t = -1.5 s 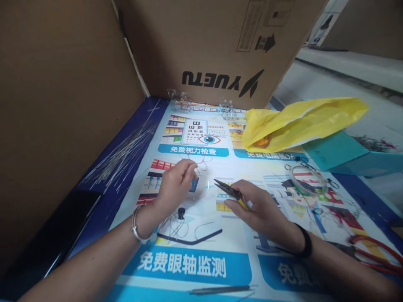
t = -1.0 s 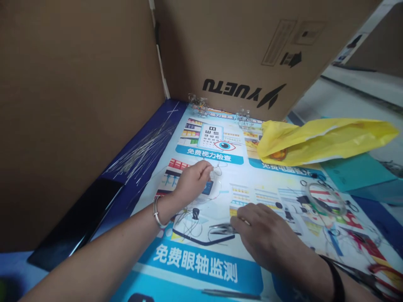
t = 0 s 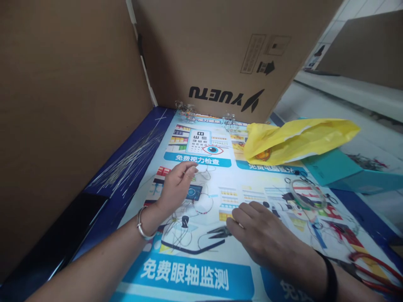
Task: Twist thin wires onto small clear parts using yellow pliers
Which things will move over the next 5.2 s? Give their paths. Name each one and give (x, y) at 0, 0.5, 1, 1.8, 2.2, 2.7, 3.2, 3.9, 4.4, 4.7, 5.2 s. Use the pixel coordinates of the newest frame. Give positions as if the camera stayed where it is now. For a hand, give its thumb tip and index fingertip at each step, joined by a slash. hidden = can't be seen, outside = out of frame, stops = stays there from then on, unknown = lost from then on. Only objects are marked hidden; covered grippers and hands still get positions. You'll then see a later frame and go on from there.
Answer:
yellow-handled pliers: (224, 232) (226, 231) (237, 202) (235, 197) (236, 197) (232, 201) (232, 206) (230, 208) (232, 207) (235, 202) (225, 215)
thin bent silver wire: (200, 172) (193, 170) (217, 201) (219, 193) (218, 192) (215, 197) (214, 203) (215, 204) (216, 198) (215, 197) (215, 205)
left hand: (194, 169)/(198, 166) (189, 164)/(194, 163) (224, 201)/(220, 211) (218, 191)/(213, 202) (219, 184)/(215, 191) (219, 189)/(217, 194) (217, 187)/(216, 195) (218, 189)/(218, 202) (219, 186)/(221, 194) (217, 185)/(220, 195) (222, 193)/(224, 205)
right hand: (238, 226)/(237, 233) (242, 227)/(238, 235) (252, 206)/(245, 203) (237, 200)/(236, 196) (237, 200)/(239, 193) (243, 202)/(237, 194) (245, 203)/(236, 198) (241, 206)/(235, 204) (237, 211)/(237, 209) (241, 203)/(237, 199) (242, 214)/(232, 206)

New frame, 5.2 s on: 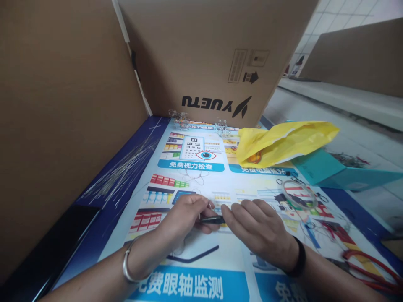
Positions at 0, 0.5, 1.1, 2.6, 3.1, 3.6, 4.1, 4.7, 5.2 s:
yellow-handled pliers: (217, 220) (217, 222) (217, 221) (226, 202) stops
small clear part with wire loops: hidden hidden hidden (204, 203) (201, 198) (203, 196) (204, 197) (206, 197) (204, 194)
thin bent silver wire: (207, 210) (208, 212) (207, 213) (205, 190) (198, 195) (199, 196) (201, 198) stops
left hand: (213, 198)/(216, 209) (215, 200)/(216, 214) (212, 198)/(215, 210) (205, 190)/(211, 192) (196, 192)/(196, 198) (198, 191)/(194, 202) (199, 190)/(201, 197) (203, 201)/(203, 202) (200, 196)/(200, 192)
right hand: (233, 218)/(223, 210) (230, 219)/(221, 211) (229, 219)/(222, 214) (228, 207)/(228, 207) (233, 201)/(232, 204) (235, 201)/(231, 201) (231, 203)/(231, 205) (231, 201)/(232, 203) (230, 204)/(227, 201)

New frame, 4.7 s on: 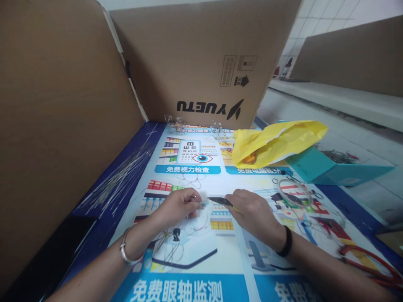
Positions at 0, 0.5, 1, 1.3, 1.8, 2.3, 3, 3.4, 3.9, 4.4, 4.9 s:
yellow-handled pliers: (224, 201) (222, 204) (217, 211) (219, 207) (217, 210) (217, 210) (217, 210) (217, 209) (220, 206) (221, 206) (219, 209)
small clear part with wire loops: (203, 200) (201, 198) (204, 203) (204, 201) (204, 203) (204, 204) (202, 205) (202, 205) (203, 211) (204, 214) (204, 220)
thin bent silver wire: (200, 203) (200, 202) (203, 211) (203, 207) (202, 209) (202, 209) (201, 209) (201, 209) (204, 206) (204, 205) (205, 212)
left hand: (200, 204)/(200, 206) (196, 200)/(197, 196) (202, 207)/(203, 206) (202, 205)/(200, 203) (203, 206)/(202, 206) (205, 206)/(200, 206) (204, 206)/(198, 204) (203, 206)/(198, 203) (206, 205)/(203, 205) (207, 208)/(205, 215) (204, 213)/(204, 217)
right hand: (228, 203)/(229, 205) (227, 206)/(224, 204) (226, 208)/(221, 204) (229, 206)/(225, 205) (228, 208)/(222, 204) (228, 208)/(222, 204) (228, 207)/(223, 206) (228, 207)/(223, 205) (224, 210)/(222, 208) (224, 211)/(223, 212) (229, 206)/(226, 207)

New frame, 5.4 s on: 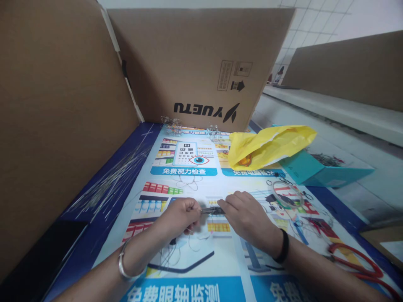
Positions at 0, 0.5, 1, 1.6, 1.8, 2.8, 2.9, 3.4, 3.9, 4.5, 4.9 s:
right hand: (225, 207)/(220, 206) (226, 208)/(220, 206) (228, 207)/(223, 205) (228, 206)/(223, 204) (228, 207)/(223, 204) (228, 206)/(223, 206) (228, 206)/(224, 206) (229, 206)/(223, 205) (228, 207)/(224, 208) (229, 208)/(226, 212) (229, 208)/(226, 211)

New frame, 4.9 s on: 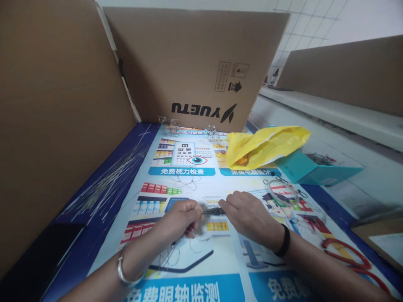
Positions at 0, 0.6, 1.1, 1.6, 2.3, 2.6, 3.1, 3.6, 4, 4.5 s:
thin bent silver wire: (202, 212) (203, 216) (204, 212) (203, 216) (204, 221) (204, 221) (204, 217) stops
left hand: (203, 214)/(201, 219) (207, 216)/(201, 222) (207, 216)/(202, 222) (207, 218)/(202, 224) (208, 222)/(202, 228) (209, 222)/(203, 227) (207, 219)/(203, 224) stops
right hand: (227, 207)/(224, 210) (227, 207)/(225, 210) (226, 216)/(224, 217) (225, 219)/(222, 220) (227, 211)/(224, 212) (229, 212)/(228, 216) (228, 215)/(227, 217) (224, 221)/(228, 221) (226, 220)/(227, 221) (229, 217)/(228, 218)

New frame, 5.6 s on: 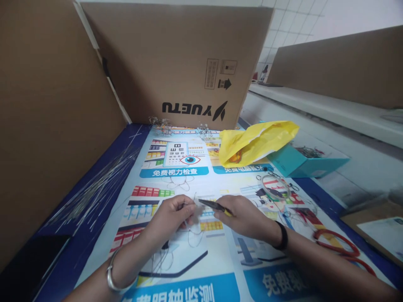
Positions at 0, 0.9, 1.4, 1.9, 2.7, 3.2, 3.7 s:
small clear part with wire loops: (197, 211) (202, 214) (203, 214) (203, 216) (203, 217) (200, 216) (196, 213)
right hand: (217, 212)/(222, 216) (211, 214)/(213, 216) (212, 214)/(214, 217) (214, 218)/(216, 221) (212, 218)/(216, 221) (211, 214)/(216, 222) (213, 211)/(214, 217)

